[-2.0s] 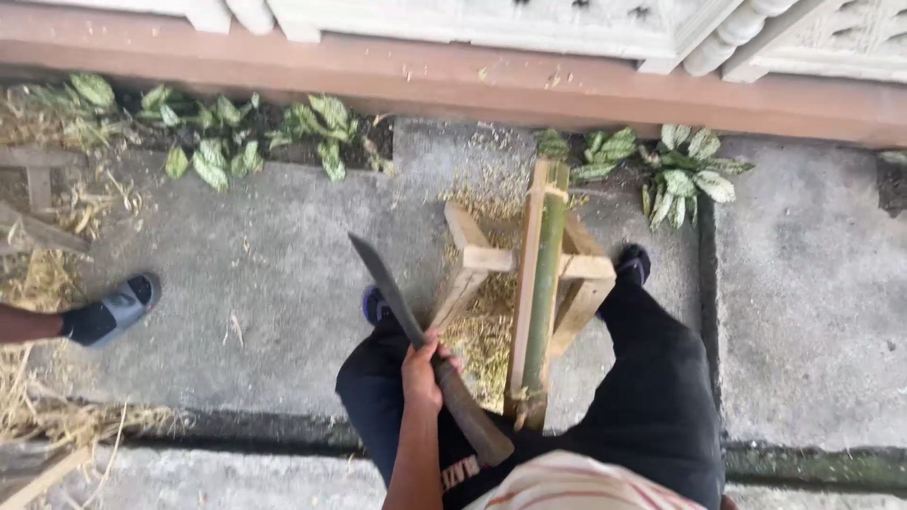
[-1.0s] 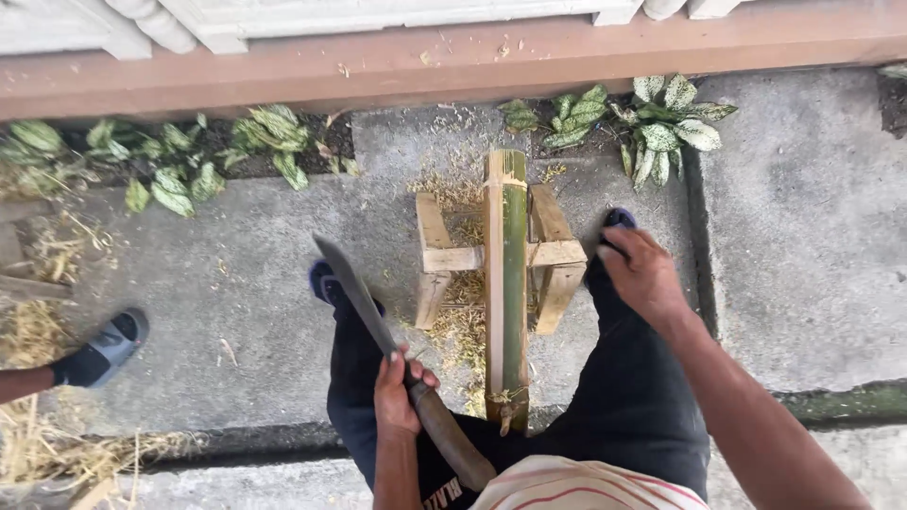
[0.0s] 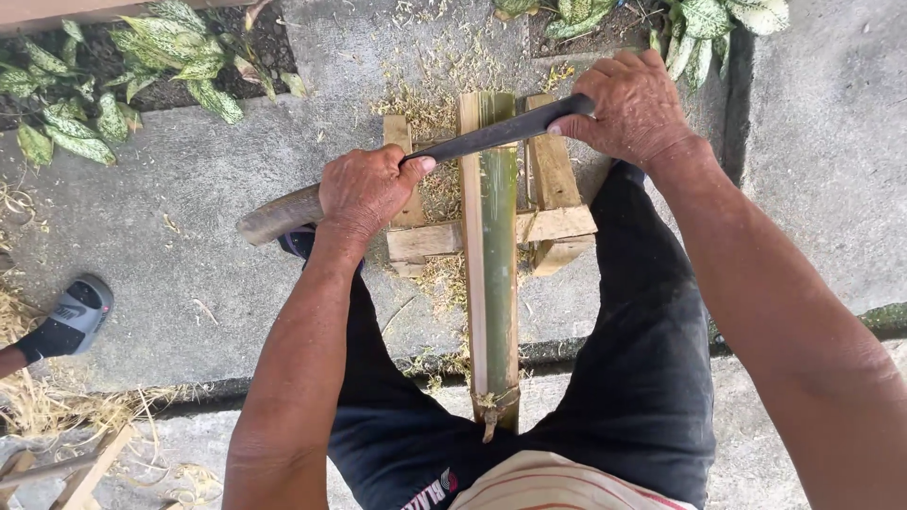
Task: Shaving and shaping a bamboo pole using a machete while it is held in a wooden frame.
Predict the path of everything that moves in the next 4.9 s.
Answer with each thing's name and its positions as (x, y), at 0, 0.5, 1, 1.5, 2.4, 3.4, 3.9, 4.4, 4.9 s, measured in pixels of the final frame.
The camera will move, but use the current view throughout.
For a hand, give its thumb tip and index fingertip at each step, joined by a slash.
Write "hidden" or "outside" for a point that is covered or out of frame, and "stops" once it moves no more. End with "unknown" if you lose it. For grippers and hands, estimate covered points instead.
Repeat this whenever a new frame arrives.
machete with wooden handle: (432, 153) (437, 177) (449, 342) (448, 340) (434, 159) (445, 388) (438, 170) (445, 234) (441, 379)
left hand: (432, 165)/(399, 181) (434, 187)/(401, 202) (449, 348)/(420, 356) (442, 345)/(418, 350) (432, 167)/(398, 181) (447, 394)/(417, 395) (438, 185)/(409, 202) (448, 246)/(411, 261) (444, 383)/(418, 390)
right hand: (554, 139)/(584, 104) (549, 163)/(587, 139) (548, 333)/(576, 313) (547, 321)/(573, 301) (547, 151)/(585, 125) (538, 392)/(563, 370) (545, 167)/(577, 155) (551, 231)/(585, 211) (538, 360)/(555, 320)

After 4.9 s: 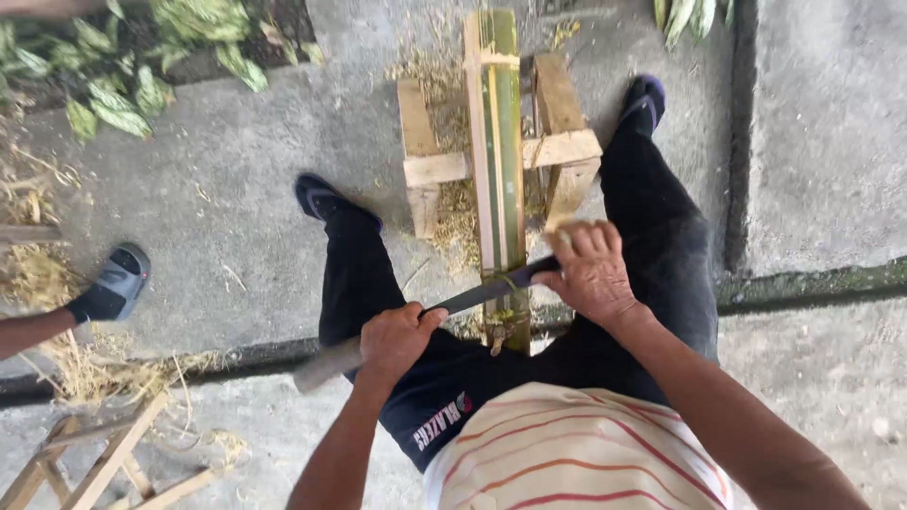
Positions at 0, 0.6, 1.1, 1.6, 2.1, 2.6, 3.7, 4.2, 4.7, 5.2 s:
machete with wooden handle: (442, 309) (441, 284) (431, 245) (418, 88) (421, 105) (436, 237) (435, 196) (424, 120) (447, 284) (448, 260)
left hand: (445, 313)/(419, 325) (437, 304)/(437, 330) (426, 255)/(406, 273) (414, 100)/(390, 116) (415, 116)/(390, 132) (435, 244)/(403, 257) (431, 206)/(405, 221) (421, 136)/(396, 157) (452, 287)/(423, 299) (442, 260)/(408, 271)
right hand: (534, 286)/(548, 246) (519, 203)/(510, 224) (537, 172)/(550, 105) (535, 69)/(561, 39) (527, 85)/(557, 56) (532, 225)/(565, 208) (542, 181)/(563, 163) (536, 110)/(562, 93) (553, 273)/(569, 255) (555, 247)/(575, 228)

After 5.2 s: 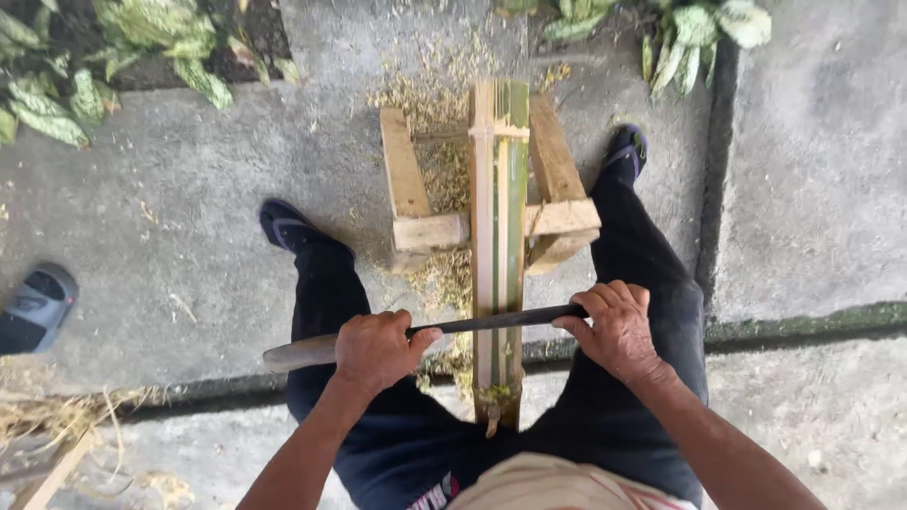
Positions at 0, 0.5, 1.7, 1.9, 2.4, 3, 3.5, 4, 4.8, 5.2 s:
machete with wooden handle: (442, 327) (429, 146) (438, 342) (438, 385) (427, 217) (419, 159) (436, 366) (414, 171) (428, 365) (427, 166)
left hand: (436, 329)/(398, 336) (422, 150)/(387, 170) (430, 347)/(399, 360) (432, 391)/(401, 399) (418, 231)/(387, 243) (418, 167)/(390, 181) (430, 372)/(401, 375) (410, 185)/(379, 199) (424, 363)/(396, 366) (421, 183)/(397, 186)
right hand: (554, 320)/(576, 300) (552, 138)/(590, 119) (542, 339)/(570, 318) (542, 385)/(565, 366) (551, 217)/(579, 194) (549, 163)/(580, 143) (543, 367)/(567, 350) (532, 167)/(559, 145) (533, 364)/(554, 343) (541, 167)/(568, 152)

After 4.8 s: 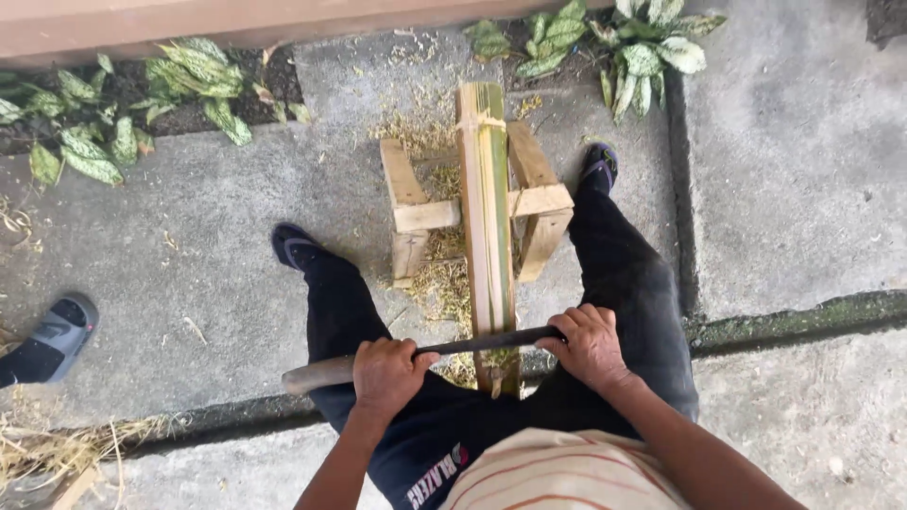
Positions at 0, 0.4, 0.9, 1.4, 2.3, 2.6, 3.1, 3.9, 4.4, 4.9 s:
machete with wooden handle: (439, 348) (428, 169) (421, 151) (425, 195) (434, 250) (433, 263) (435, 303) (429, 254) (429, 340) (430, 351)
left hand: (436, 346)/(409, 353) (423, 182)/(403, 189) (422, 159)/(397, 173) (419, 201)/(395, 214) (428, 255)/(404, 266) (427, 267)/(400, 281) (426, 307)/(401, 312) (421, 265)/(394, 278) (422, 341)/(396, 345) (430, 344)/(406, 355)
right hand: (536, 338)/(552, 318) (524, 161)/(545, 150) (523, 142)/(543, 126) (527, 186)/(546, 166) (534, 238)/(552, 218) (533, 254)/(551, 235) (531, 300)/(549, 283) (517, 237)/(535, 218) (527, 331)/(543, 317) (535, 338)/(553, 319)

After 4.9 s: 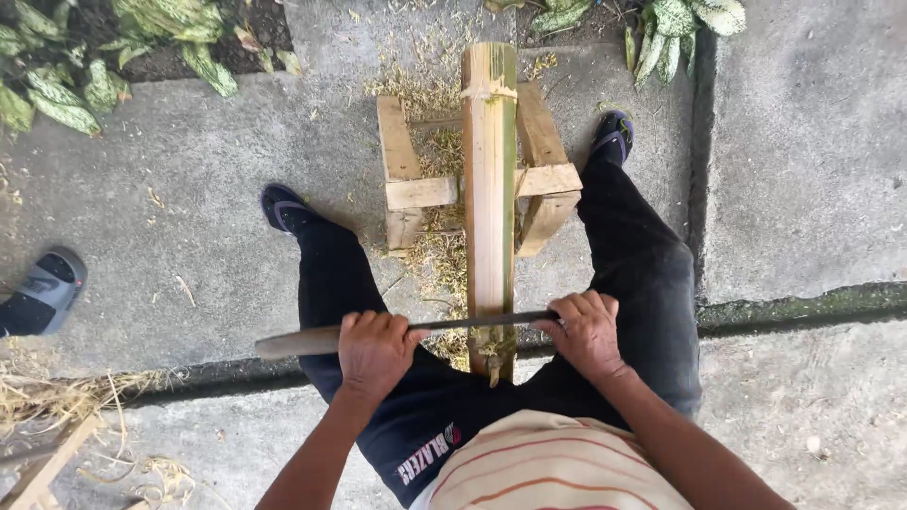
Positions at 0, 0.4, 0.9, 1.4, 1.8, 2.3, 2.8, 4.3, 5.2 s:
machete with wooden handle: (424, 326) (424, 280) (415, 304) (417, 305) (418, 270) (420, 290) (423, 295) (428, 114) (432, 109)
left hand: (425, 320)/(398, 329) (421, 290)/(393, 298) (413, 316)/(386, 325) (415, 313)/(390, 319) (412, 285)/(389, 294) (418, 300)/(391, 304) (417, 303)/(389, 307) (379, 115)/(362, 120) (379, 103)/(370, 102)
right hand: (533, 317)/(554, 299) (530, 282)/(554, 266) (522, 302)/(540, 284) (526, 300)/(544, 284) (525, 266)/(547, 248) (526, 301)/(547, 287) (525, 292)/(543, 274) (575, 95)/(568, 91) (581, 93)/(576, 103)

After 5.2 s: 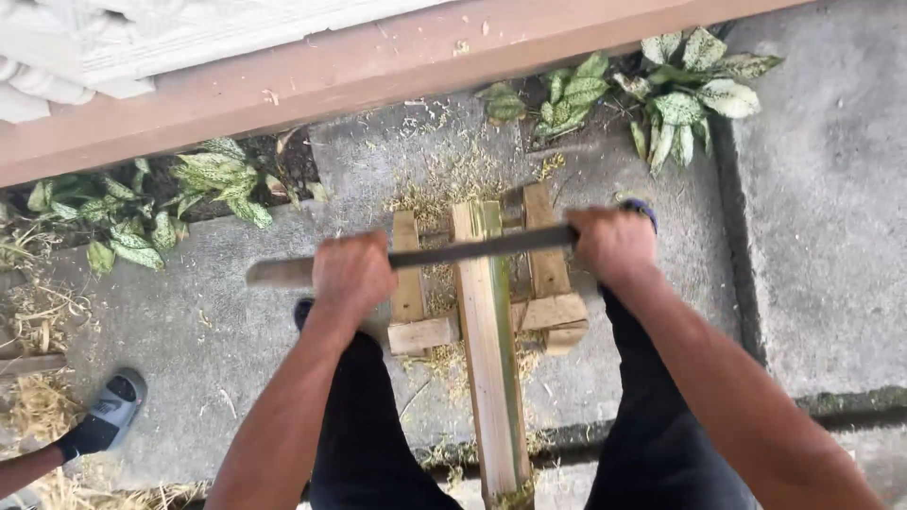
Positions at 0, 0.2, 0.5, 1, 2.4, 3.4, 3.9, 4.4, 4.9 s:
machete with wooden handle: (431, 256) (427, 224) (433, 238) (434, 250) (441, 270) (433, 241) (439, 256) (435, 246) (443, 283)
left hand: (381, 259)/(374, 258) (381, 262)/(377, 254) (387, 262)/(378, 257) (384, 263)/(376, 266) (406, 273)/(392, 267) (391, 242)/(385, 246) (399, 259)/(385, 261) (391, 225)/(381, 229) (392, 286)/(384, 286)
right hand: (578, 226)/(575, 233) (579, 222)/(567, 222) (576, 212)/(576, 219) (583, 224)/(574, 226) (585, 229)/(578, 226) (585, 219)/(574, 214) (589, 213)/(578, 212) (586, 156)/(578, 154) (586, 245)/(573, 237)

